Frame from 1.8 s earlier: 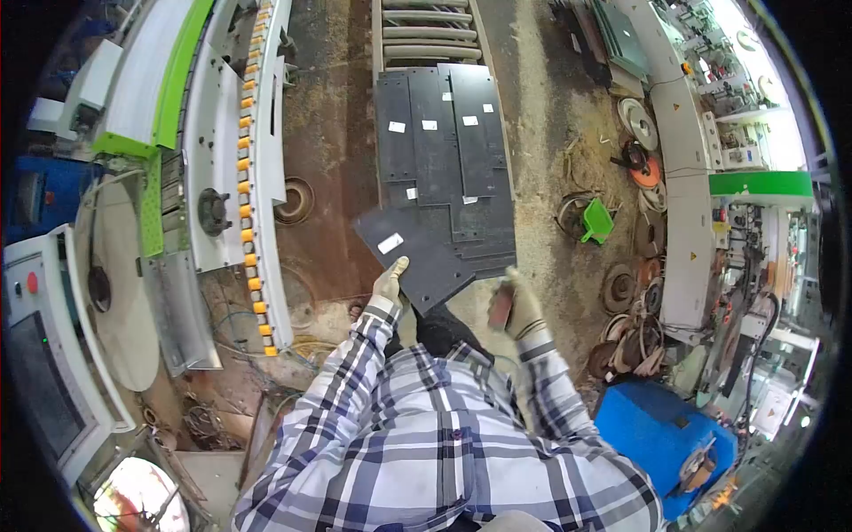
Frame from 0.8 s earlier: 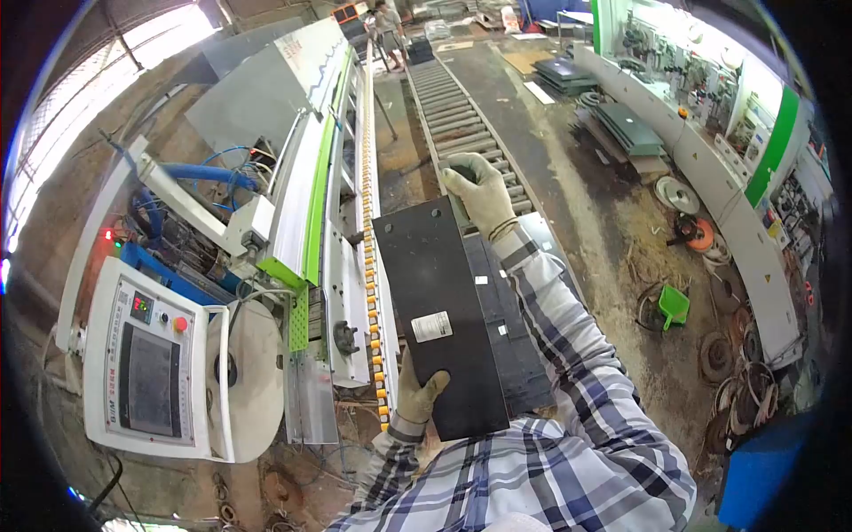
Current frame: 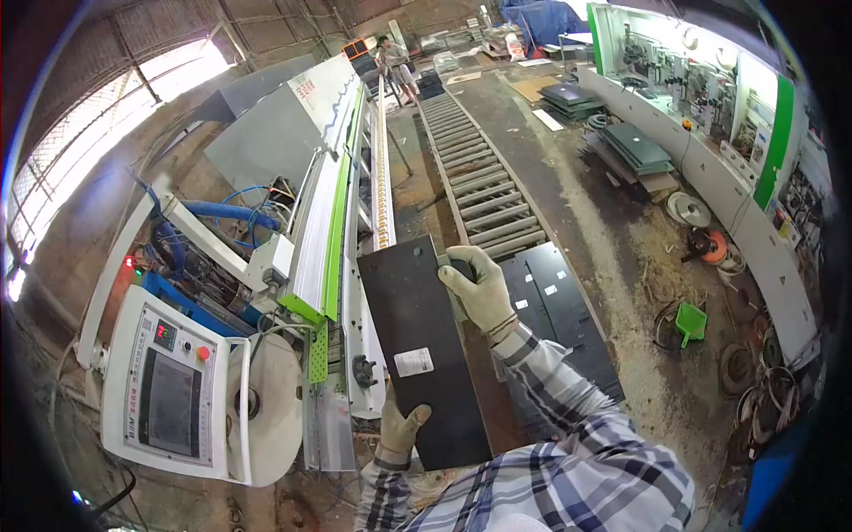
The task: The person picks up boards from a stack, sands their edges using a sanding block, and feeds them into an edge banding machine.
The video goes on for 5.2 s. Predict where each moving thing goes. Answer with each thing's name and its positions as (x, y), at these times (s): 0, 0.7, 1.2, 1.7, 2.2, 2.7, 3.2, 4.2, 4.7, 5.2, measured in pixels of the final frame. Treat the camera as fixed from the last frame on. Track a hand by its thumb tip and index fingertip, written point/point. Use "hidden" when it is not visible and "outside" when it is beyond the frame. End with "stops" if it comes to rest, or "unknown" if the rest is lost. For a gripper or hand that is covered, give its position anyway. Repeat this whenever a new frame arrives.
sanding block: (458, 281) (445, 231) (438, 242) (458, 341) (420, 332) (514, 285) (494, 315) (457, 219) (426, 295) (451, 388)
short dark board with holes: (426, 354) (418, 344) (409, 340) (404, 331) (362, 350) (438, 349) (442, 356) (426, 349) (383, 304) (361, 316)
left hand: (425, 410)/(403, 373) (416, 405)/(399, 365) (411, 391)/(389, 357) (405, 382)/(382, 353) (386, 371)/(366, 337) (420, 386)/(406, 391) (433, 403)/(402, 372) (428, 403)/(396, 365) (385, 344)/(341, 322) (358, 341)/(333, 320)
right hand: (440, 255)/(442, 240) (430, 218)/(433, 207) (423, 232)/(427, 218) (440, 320)/(428, 304) (426, 344)/(407, 328) (508, 277)/(511, 251) (495, 301)/(502, 278) (457, 221)/(462, 199) (424, 295)/(423, 268) (453, 384)/(447, 361)

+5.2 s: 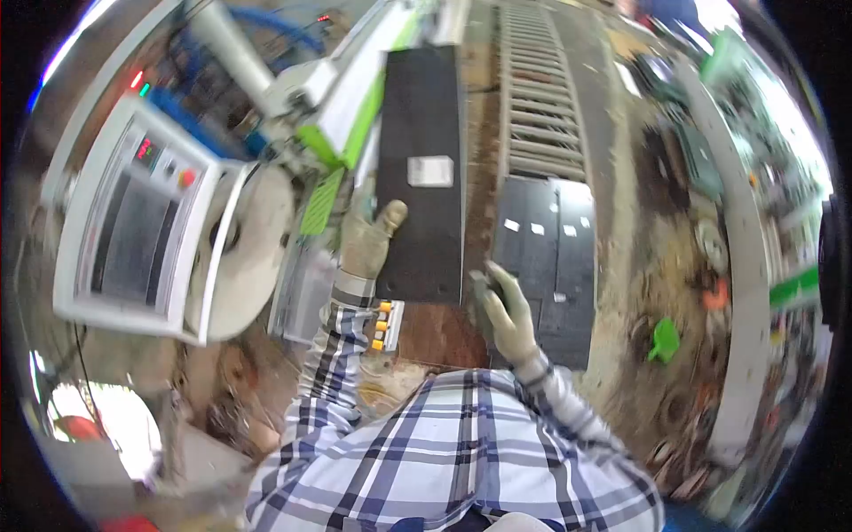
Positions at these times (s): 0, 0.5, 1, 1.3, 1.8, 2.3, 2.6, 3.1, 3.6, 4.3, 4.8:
sanding block: (485, 298) (489, 311) (444, 313) (434, 317) (447, 313) (527, 348) (562, 351) (578, 321) hidden hidden hidden
short dark board with holes: (419, 176) (342, 304) (315, 296) (313, 280) (318, 247) (343, 205) hidden hidden hidden hidden hidden
long dark board: (574, 241) (574, 241) (574, 241) (574, 241) (574, 241) (574, 241) (574, 241) (574, 241) (569, 241) (569, 236) (566, 265)
left hand: (408, 206)/(379, 169) (329, 322)/(317, 303) (328, 316)/(311, 300) (333, 292)/(318, 278) (336, 252)/(331, 235) (365, 221)/(359, 205) (413, 262)/(395, 236) (405, 260)/(382, 239) stops
right hand: (489, 295)/(490, 265) (481, 310)/(484, 291) (434, 314)/(437, 296) (425, 316)/(428, 299) (438, 309)/(444, 294) (528, 336)/(539, 323) (560, 344)/(565, 333) (574, 311)/(576, 312) (570, 292)/(578, 297) (566, 285)/(572, 288) (553, 320)/(568, 324)

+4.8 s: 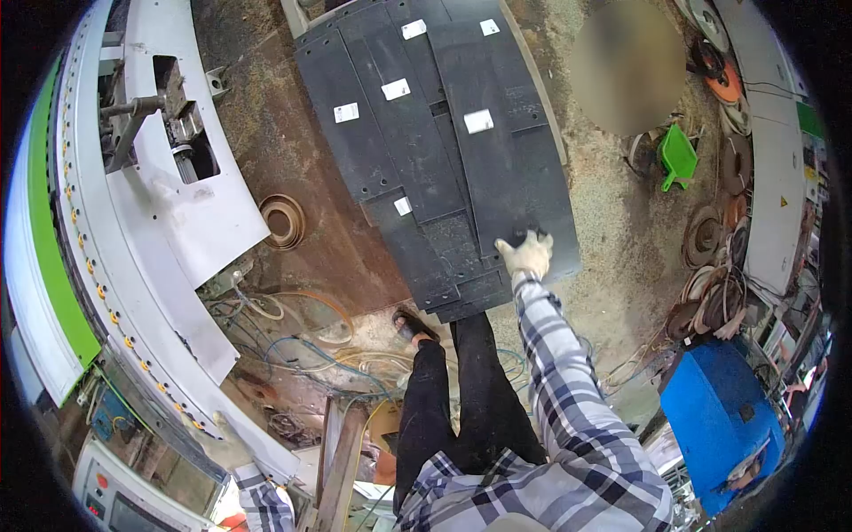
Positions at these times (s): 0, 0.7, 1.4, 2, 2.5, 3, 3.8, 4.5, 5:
sanding block: hidden (508, 330) (520, 349) (473, 453) hidden hidden hidden hidden hidden
long dark board: (487, 132) (487, 189) (511, 229) (350, 456) outside outside hidden outside outside
left hand: (215, 414)/(180, 415) (297, 394)/(267, 374) (464, 300)/(435, 261) (343, 518)/(263, 396) unknown
right hand: (501, 244)/(532, 232) (506, 306)/(503, 317) (513, 354)/(538, 317) (444, 485)/(485, 402) unknown

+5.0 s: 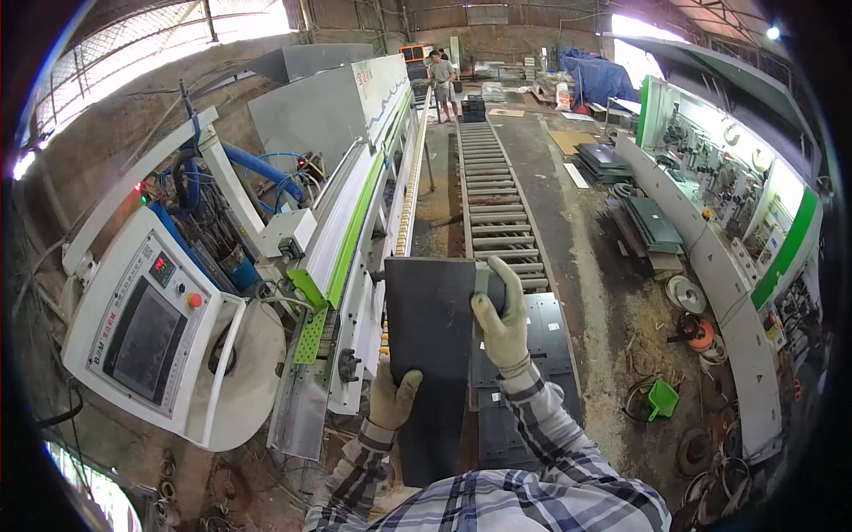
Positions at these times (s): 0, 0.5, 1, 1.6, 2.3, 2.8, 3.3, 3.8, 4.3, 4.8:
sanding block: (489, 290) (452, 305) (420, 365) (457, 379) (449, 392) (490, 395) (553, 456) (539, 444) (552, 448) (546, 430)
long dark board: (431, 372) (385, 385) (337, 436) (294, 433) (291, 407) (306, 370) (335, 330) hidden hidden hidden
left hand: (414, 368)/(401, 353) (385, 374)/(366, 364) (335, 464)/(329, 439) (316, 447)/(303, 429) (318, 419)/(308, 406) (339, 380)/(320, 367) (422, 406)/(419, 394) (483, 423)/(478, 423) (474, 378)/(466, 376) (476, 380)/(471, 380)
right hand: (477, 287)/(491, 247) (430, 316)/(446, 286) (406, 353)/(413, 337) (451, 365)/(455, 355) (438, 383)/(445, 370) (484, 389)/(488, 380) (558, 440)/(558, 440) (532, 441)/(536, 439) (548, 446)/(549, 445) (541, 426)/(541, 425)

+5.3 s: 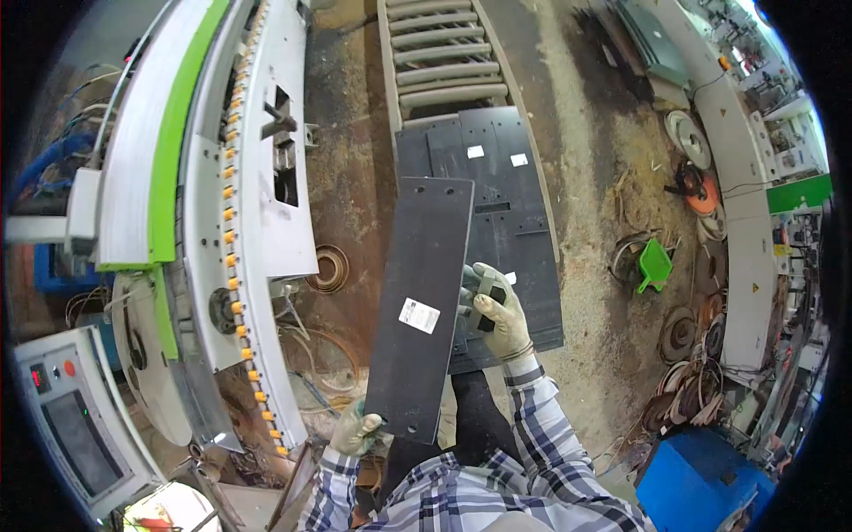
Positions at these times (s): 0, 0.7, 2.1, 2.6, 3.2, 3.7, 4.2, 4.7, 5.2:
sanding block: (489, 305) (243, 450) (80, 466) (149, 483) (154, 471) (243, 375) (227, 379) (220, 381) (216, 370)
narrow dark board with holes: (419, 311) (234, 464) (188, 488) (160, 502) (156, 466) (244, 422) (214, 406) (211, 394) (201, 390)
left hand: (379, 413)/(387, 396) (247, 506)/(207, 469) (198, 504)/(170, 471) (168, 527)/(137, 494) (174, 525)/(139, 515) (256, 494)/(250, 471) (228, 467)/(225, 459) (237, 459)/(224, 452) (227, 450)/(213, 441)
right hand: (481, 295)/(478, 265) (238, 455)/(218, 422) unknown

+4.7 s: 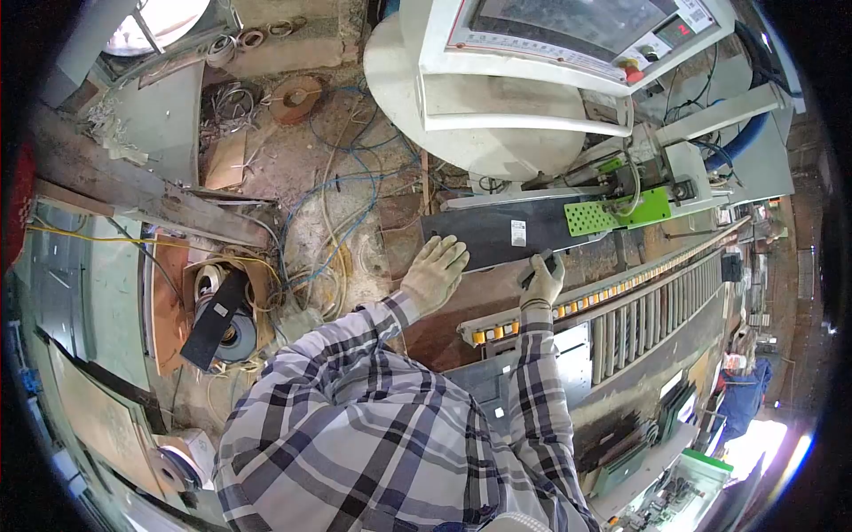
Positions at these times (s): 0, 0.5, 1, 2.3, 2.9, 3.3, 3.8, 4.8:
sanding block: (537, 269) (543, 265) (559, 260) (492, 406) (494, 394) (495, 394) (502, 404) (578, 441)
narrow dark board with holes: (506, 233) (523, 230) (546, 223) hidden hidden hidden hidden hidden
long dark board: (545, 373) (545, 373) (545, 373) (545, 373) (539, 363) (540, 366) (542, 374) (598, 399)
left hand: (461, 277)/(466, 255) (481, 272)/(488, 252) (507, 267)/(516, 248) (497, 379)/(496, 370) (500, 356)/(502, 346) (498, 359)/(493, 354) (519, 361)/(505, 370) (597, 423)/(591, 393)
right hand: (535, 256)/(550, 249) (541, 253)/(556, 247) (555, 250)/(569, 242) (490, 404)/(496, 401) (498, 391)/(498, 389) (504, 391)/(501, 389) (506, 400)/(507, 398) (574, 437)/(588, 433)

